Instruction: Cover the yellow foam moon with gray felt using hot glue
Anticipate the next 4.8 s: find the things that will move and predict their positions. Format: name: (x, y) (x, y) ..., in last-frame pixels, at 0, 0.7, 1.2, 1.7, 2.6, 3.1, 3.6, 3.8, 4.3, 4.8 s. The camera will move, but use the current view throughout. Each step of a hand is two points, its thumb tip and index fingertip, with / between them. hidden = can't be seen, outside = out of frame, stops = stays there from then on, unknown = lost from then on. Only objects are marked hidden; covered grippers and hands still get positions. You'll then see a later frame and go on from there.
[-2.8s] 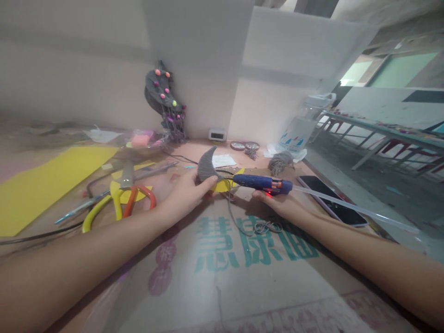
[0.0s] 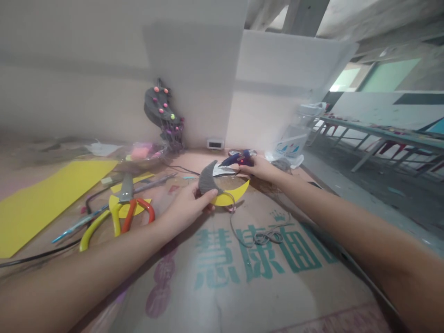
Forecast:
yellow and gray foam moon: (216, 192) (215, 189) (216, 192) (222, 206) (222, 201) (224, 198) (223, 205) (224, 205) (227, 209) (228, 213)
gray yarn strand: (259, 238) (259, 238) (257, 238) (262, 227) (258, 228) (244, 206) (247, 227) (245, 223) stops
left hand: (219, 190)/(216, 193) (216, 187)/(212, 191) (216, 190)/(213, 194) (222, 200)/(219, 205) (224, 199)/(223, 195) (224, 200)/(222, 188) (220, 191)/(211, 204) (222, 194)/(214, 205) (224, 201)/(217, 211) (223, 206)/(222, 210)
right hand: (239, 169)/(242, 163) (245, 191)/(251, 193) (242, 201)/(241, 194) (249, 188)/(249, 191) (252, 208)/(248, 205) (244, 226)/(242, 230) (242, 213)/(242, 215) (235, 209)/(233, 212) (235, 208)/(237, 218) (234, 204)/(236, 209)

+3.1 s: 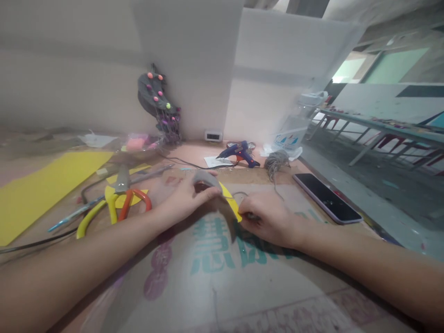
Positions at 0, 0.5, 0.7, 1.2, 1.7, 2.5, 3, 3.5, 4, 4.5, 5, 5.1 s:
yellow and gray foam moon: (221, 188) (220, 195) (221, 195) (224, 198) (225, 203) (220, 201) (221, 205) (214, 193) (218, 199) (218, 201) (220, 207) (220, 207)
gray yarn strand: (241, 196) (243, 216) (242, 212) (243, 213) (245, 211) (247, 218) (247, 219) (257, 220) stops
left hand: (220, 189)/(219, 179) (217, 181)/(208, 194) (218, 184)/(211, 195) (220, 191)/(214, 201) (219, 196)/(219, 200) (224, 194)/(205, 206) (224, 196)/(214, 207) (217, 186)/(207, 197) (220, 191)/(211, 203) (220, 191)/(210, 205) (222, 197)/(208, 209) (222, 197)/(207, 210)
right hand: (240, 214)/(239, 219) (238, 202)/(239, 204) (232, 199)/(230, 202) (232, 197)/(234, 207) (231, 194)/(233, 199) (229, 201)/(232, 206) (233, 197)/(235, 206) (238, 185)/(233, 183) (232, 199)/(233, 198) (254, 180)/(240, 173) (250, 204)/(237, 192) (249, 203)/(239, 195)

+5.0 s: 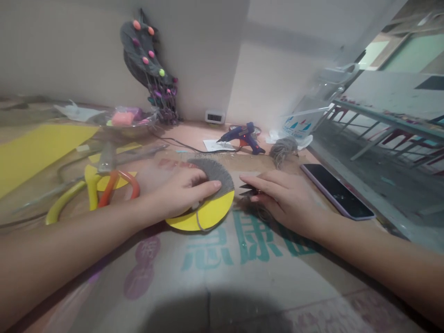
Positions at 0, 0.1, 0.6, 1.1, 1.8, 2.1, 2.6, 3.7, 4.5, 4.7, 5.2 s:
small black thread snips: (251, 191) (250, 189) (248, 191) (248, 194) (249, 193) (248, 195) (247, 194) (248, 195) (259, 192) (261, 194) (252, 195)
left hand: (222, 184)/(205, 197) (221, 185)/(203, 199) (222, 187)/(205, 200) (223, 188)/(208, 200) (224, 188)/(206, 200) (225, 189)/(208, 201) (226, 190)/(209, 201) (225, 189)/(207, 202) (227, 188)/(206, 202) (227, 189)/(207, 202) (228, 198)/(216, 204)
right hand: (254, 194)/(240, 180) (253, 193)/(242, 183) (250, 195)/(241, 188) (252, 193)/(241, 189) (251, 196)/(242, 188) (250, 197)/(241, 190) (251, 195)/(240, 190) (251, 198)/(241, 189) (248, 201)/(251, 192) (245, 196)/(244, 195) (233, 203)/(233, 205)

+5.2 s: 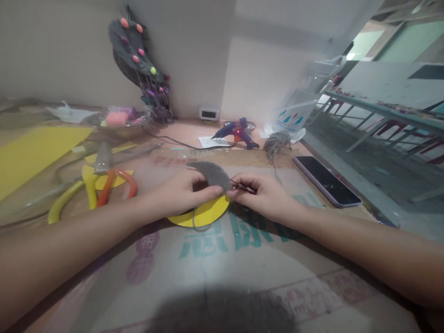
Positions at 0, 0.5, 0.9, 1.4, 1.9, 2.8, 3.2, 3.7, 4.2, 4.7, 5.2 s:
small black thread snips: (244, 187) (248, 183) (251, 182) (240, 194) (240, 193) (242, 194) (245, 190) (242, 195) (241, 193) (242, 196) (244, 193)
left hand: (222, 191)/(212, 197) (226, 187)/(201, 202) (225, 193)/(206, 204) (223, 191)/(206, 203) (224, 192)/(206, 203) (226, 195)/(209, 205) (226, 193)/(215, 205) stops
right hand: (226, 195)/(227, 198) (229, 194)/(234, 194) (254, 187)/(241, 178) (244, 194)/(237, 188) (244, 194)/(238, 187) (245, 198)/(240, 189) (247, 196)/(240, 185) (246, 196)/(239, 189) (245, 196)/(240, 188) (245, 200)/(240, 191) (248, 197)/(241, 187)

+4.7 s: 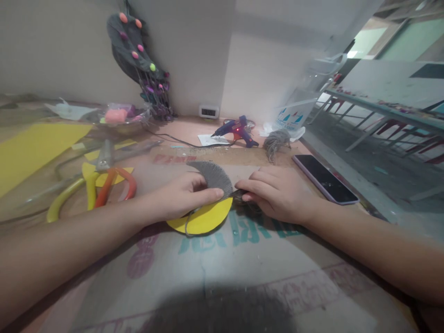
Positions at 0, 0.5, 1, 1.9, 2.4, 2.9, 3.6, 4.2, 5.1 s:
small black thread snips: (241, 193) (242, 190) (241, 190) (240, 190) (240, 192) (248, 184) (247, 184) (252, 183) (248, 180)
left hand: (226, 193)/(210, 204) (226, 191)/(211, 202) (226, 190)/(212, 202) (227, 191)/(208, 201) (226, 191)/(206, 201) (225, 190)/(208, 201) (224, 191)/(209, 203) (224, 187)/(207, 202) (226, 190)/(227, 194)
right hand: (244, 197)/(239, 188) (246, 194)/(240, 185) (244, 193)/(240, 186) (245, 193)/(238, 186) (242, 196)/(238, 187) (250, 189)/(240, 183) (250, 189)/(241, 182) (239, 193)/(237, 184) (233, 188)/(233, 189)

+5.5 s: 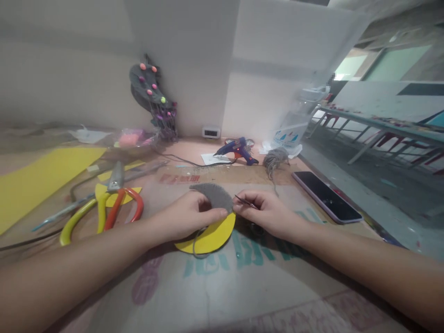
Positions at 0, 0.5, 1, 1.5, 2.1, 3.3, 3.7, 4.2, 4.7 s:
small black thread snips: (247, 203) (250, 198) (243, 206) (241, 207) (241, 209) (239, 210) stops
left hand: (229, 211)/(226, 219) (225, 201)/(214, 209) (224, 206)/(210, 218) (227, 206)/(210, 219) stops
right hand: (230, 210)/(234, 214) (247, 203)/(238, 192) (246, 208)/(240, 203) (244, 209)/(240, 203) (244, 211)/(238, 203) stops

